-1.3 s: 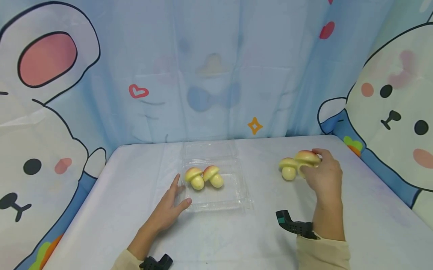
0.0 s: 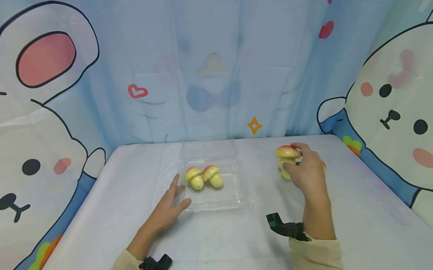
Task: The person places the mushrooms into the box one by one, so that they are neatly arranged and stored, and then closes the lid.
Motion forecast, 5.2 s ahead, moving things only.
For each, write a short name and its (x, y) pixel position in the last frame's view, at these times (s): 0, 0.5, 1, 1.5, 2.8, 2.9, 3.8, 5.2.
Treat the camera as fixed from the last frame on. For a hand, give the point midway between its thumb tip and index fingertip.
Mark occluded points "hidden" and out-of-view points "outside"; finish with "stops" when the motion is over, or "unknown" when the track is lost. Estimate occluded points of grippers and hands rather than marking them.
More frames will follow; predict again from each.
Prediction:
yellow toy mushroom with reddish cap: (288, 156) (281, 156) (273, 156) (262, 157) (249, 161) (247, 161) (232, 167) (229, 173)
right hand: (298, 153) (291, 153) (284, 153) (273, 154) (261, 158) (259, 158) (243, 165) (242, 168)

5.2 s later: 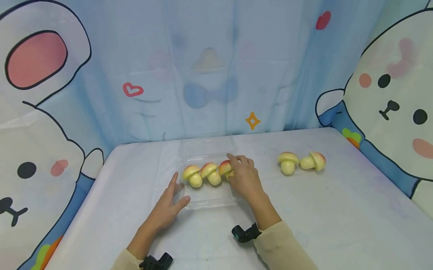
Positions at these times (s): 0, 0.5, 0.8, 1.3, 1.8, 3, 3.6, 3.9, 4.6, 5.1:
right hand: (240, 165) (241, 164) (250, 156) (259, 150) (272, 144) (293, 142) (307, 149) (310, 153) (306, 157) (298, 158)

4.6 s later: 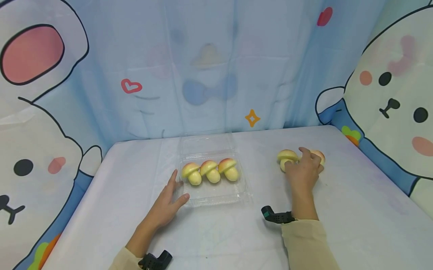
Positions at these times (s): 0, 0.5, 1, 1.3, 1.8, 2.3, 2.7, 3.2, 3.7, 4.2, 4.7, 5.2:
yellow toy mushroom with pale cap: (287, 159) (286, 158) (286, 159) (286, 158) (287, 155) (288, 150) (286, 150) (282, 147) (278, 146) (270, 146) (261, 149) (254, 150)
right hand: (306, 155) (298, 156) (297, 157) (298, 155) (298, 153) (300, 148) (297, 146) (293, 144) (290, 143) (283, 143) (274, 145) (267, 147)

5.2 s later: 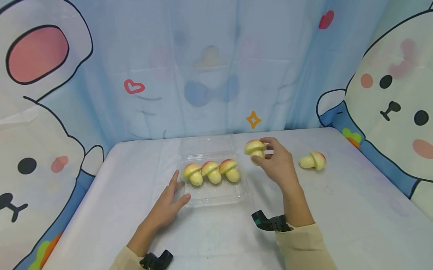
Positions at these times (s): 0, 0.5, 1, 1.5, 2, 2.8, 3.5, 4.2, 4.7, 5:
yellow toy mushroom with pale cap: (256, 150) (251, 151) (246, 155) (236, 160) (227, 166) (214, 176) (206, 181) (205, 185) stops
right hand: (268, 148) (263, 149) (257, 153) (248, 158) (238, 164) (224, 175) (218, 178) (216, 182) stops

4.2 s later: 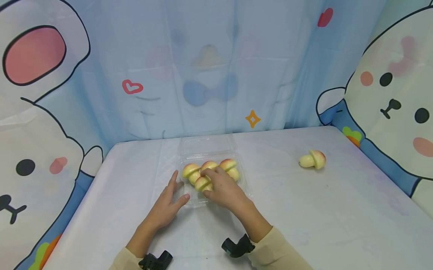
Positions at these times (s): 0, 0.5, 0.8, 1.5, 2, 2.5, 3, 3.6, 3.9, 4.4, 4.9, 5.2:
right hand: (215, 182) (216, 183) (217, 183) (217, 176) (217, 174) (222, 167) (224, 163) (227, 161) (229, 161) (233, 157) (248, 151) (256, 148)

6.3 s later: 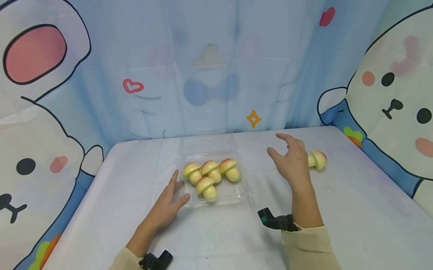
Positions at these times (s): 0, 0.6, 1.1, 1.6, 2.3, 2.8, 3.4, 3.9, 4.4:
right hand: (285, 141) (298, 140) (306, 141) (308, 142) (312, 146) (311, 153) (315, 156) (322, 158) (318, 155)

